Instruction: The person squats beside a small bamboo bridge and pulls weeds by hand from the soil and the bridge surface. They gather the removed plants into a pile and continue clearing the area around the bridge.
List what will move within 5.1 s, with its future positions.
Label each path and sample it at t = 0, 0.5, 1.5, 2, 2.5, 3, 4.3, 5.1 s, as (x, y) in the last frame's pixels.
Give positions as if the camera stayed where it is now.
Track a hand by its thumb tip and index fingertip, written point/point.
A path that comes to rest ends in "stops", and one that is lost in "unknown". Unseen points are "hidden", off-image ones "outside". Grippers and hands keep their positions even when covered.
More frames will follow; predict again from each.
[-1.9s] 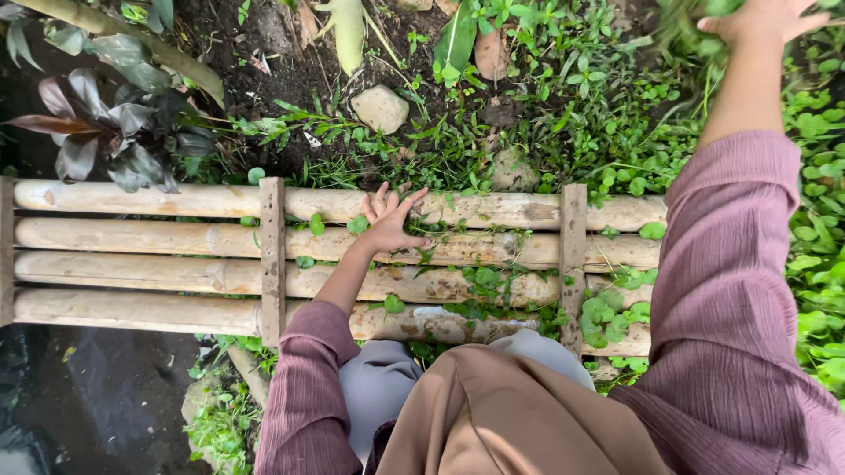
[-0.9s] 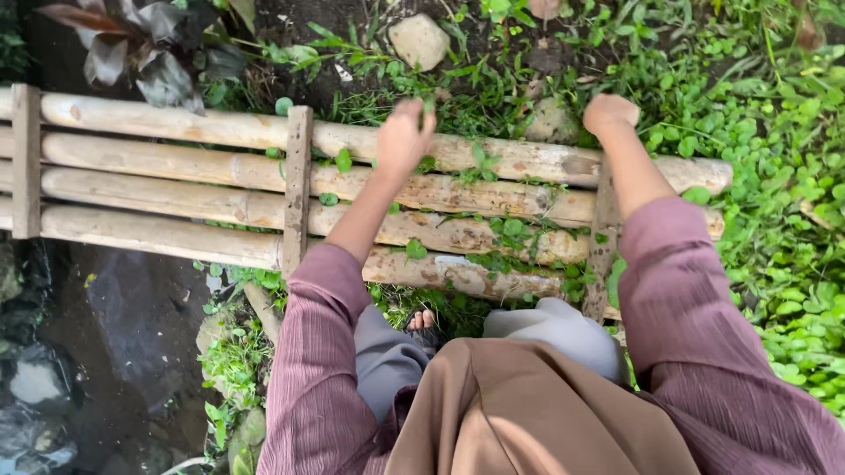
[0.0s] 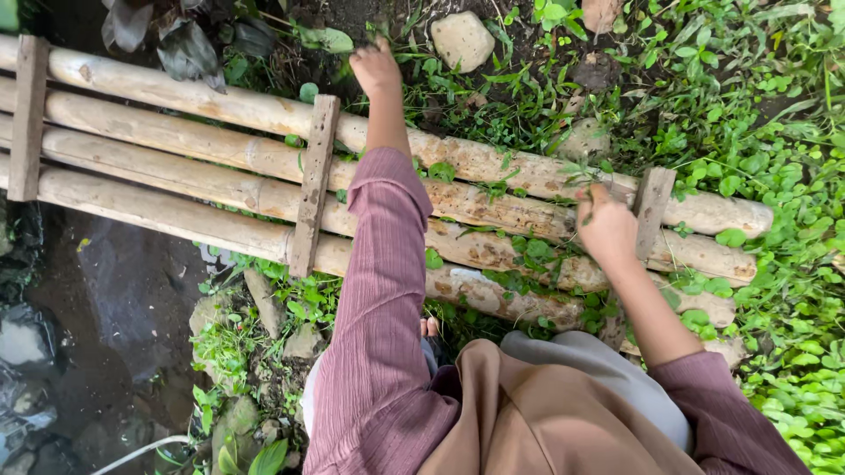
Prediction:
small green weed sprig: (375, 32) (427, 67) hidden hidden hidden hidden hidden hidden
small clump of green weeds: hidden hidden hidden (394, 35) (416, 38) (408, 55) (476, 62) (457, 125)
left hand: (391, 48)/(374, 8) (471, 70)/(462, 80) (451, 158)/(433, 124) (446, 163)/(432, 131) (443, 168)/(433, 136) (441, 165)/(432, 131) (440, 160)/(429, 124) (481, 117)/(457, 78)
right hand: (586, 195)/(587, 187) (561, 201)/(566, 139) unknown

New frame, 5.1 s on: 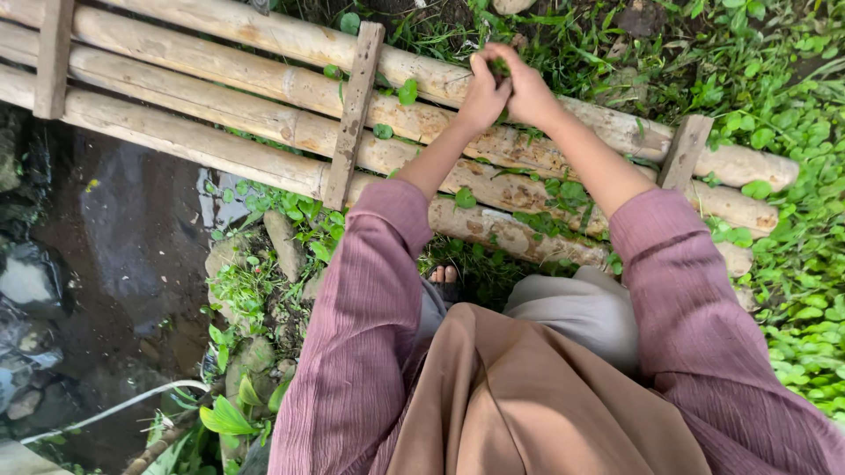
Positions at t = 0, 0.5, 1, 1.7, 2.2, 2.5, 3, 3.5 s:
small clump of green weeds: (498, 67) (643, 60) hidden hidden hidden hidden hidden hidden
round-leaved weed sprig: (487, 112) (487, 112) (487, 112) (465, 102) hidden hidden hidden hidden
broad green weed leaf: (408, 91) (408, 91) (408, 91) (408, 91) (410, 90) (388, 93) (513, 70) hidden
left hand: (521, 62)/(500, 19) (496, 95)/(498, 66) (434, 138)/(440, 113) (433, 146)/(437, 122) (429, 81)/(397, 65) (436, 78)/(428, 78) (526, 62)/(526, 51) (456, 49)/outside
right hand: (484, 85)/(462, 20) (647, 34)/(656, 18) (516, 86)/(507, 52) (472, 97)/(448, 84) unknown

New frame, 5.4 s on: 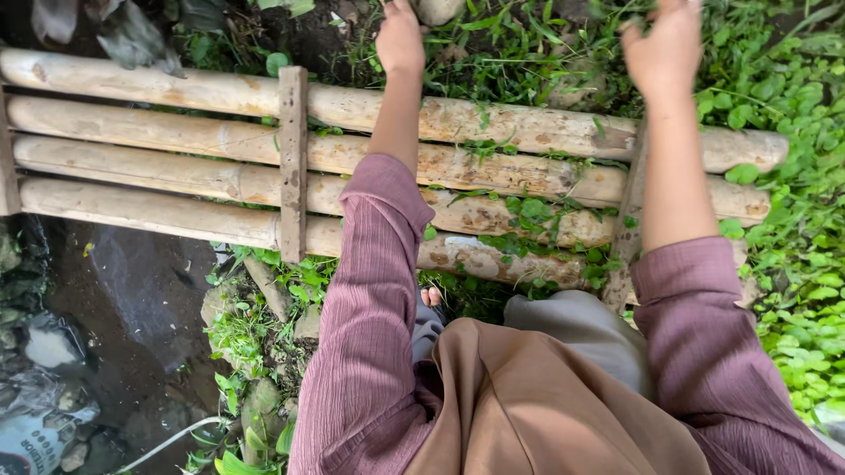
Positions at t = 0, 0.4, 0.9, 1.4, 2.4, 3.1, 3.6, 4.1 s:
small tuft of grass: hidden (434, 37) (457, 71) (466, 81) hidden hidden hidden hidden
green weed tuft: hidden hidden hidden hidden (458, 12) (478, 27) hidden hidden
left hand: (432, 5)/outside (447, 18)/(430, 33) (459, 43)/(461, 41) (464, 54)/(463, 46) (451, 40)/outside (451, 54)/(442, 28) (444, 67)/(427, 13) (401, 153)/(384, 118)
right hand: (611, 27)/outside (552, 54)/(549, 10) (468, 27)/(461, 76) (427, 12)/(416, 31) outside/(441, 6) (465, 2)/(469, 11) (498, 85)/(490, 52) unknown

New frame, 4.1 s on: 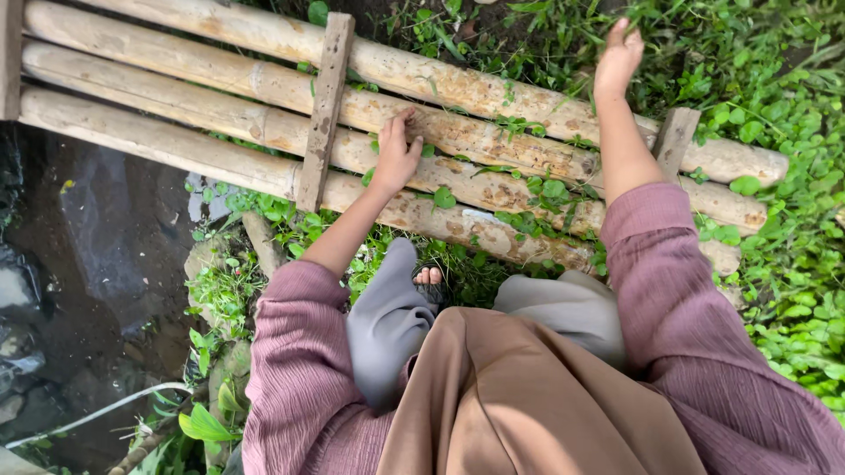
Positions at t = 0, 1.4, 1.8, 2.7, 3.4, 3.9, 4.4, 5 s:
handful of leafy weeds and grass: hidden hidden hidden outside (523, 69) hidden hidden hidden
left hand: (426, 126)/(416, 88) (406, 91)/(397, 51) (356, 39)/(322, 0) (357, 38)/outside (357, 42)/(325, 4) (355, 40)/(325, 2) (355, 40)/outside (355, 37)/outside

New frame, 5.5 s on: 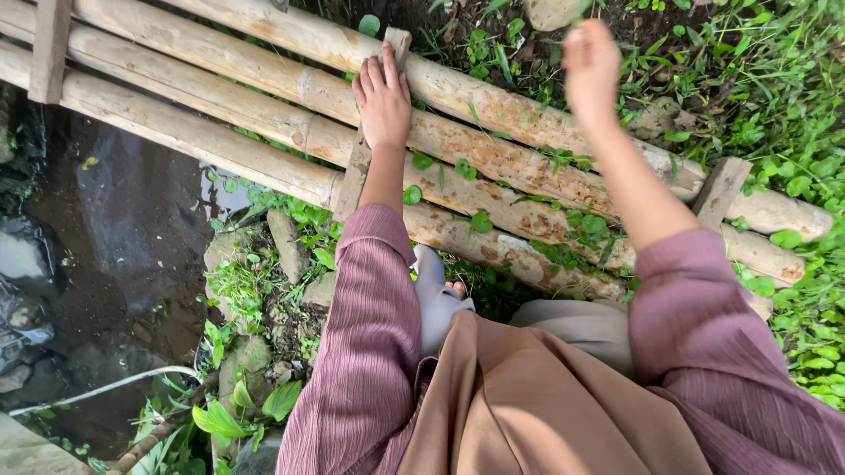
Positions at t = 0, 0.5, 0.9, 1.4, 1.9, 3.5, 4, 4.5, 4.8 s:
weed stem with pale leaf: hidden hidden (512, 17) (532, 79) hidden hidden hidden hidden hidden
wispy weed tuft: hidden hidden hidden hidden hidden hidden hidden (441, 19) (473, 40)

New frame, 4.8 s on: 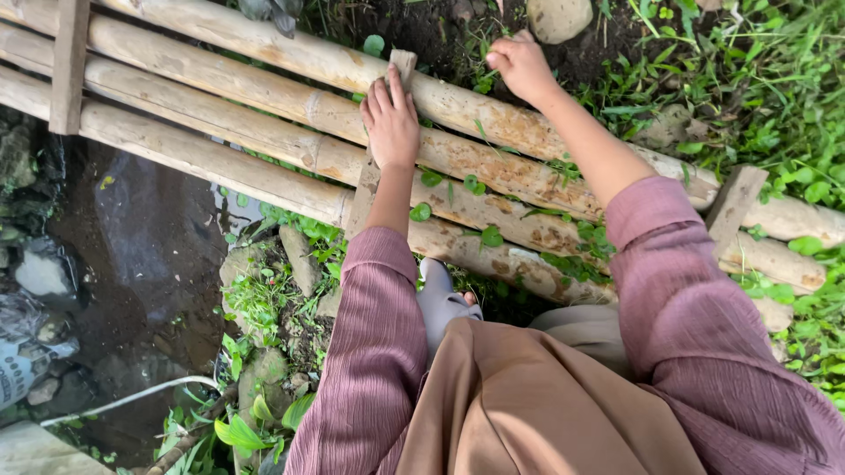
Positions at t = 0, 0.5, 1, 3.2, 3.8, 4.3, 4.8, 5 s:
long-bladed grass weed: hidden hidden hidden hidden (647, 58) (730, 87) hidden hidden
right hand: (463, 41)/(475, 53) (484, 67)/(469, 51) (473, 69)/(463, 57) (665, 63)/(697, 30) (639, 24)/(642, 48) (800, 39)/(763, 64) (619, 63)/(619, 73) (533, 83)/(578, 119)

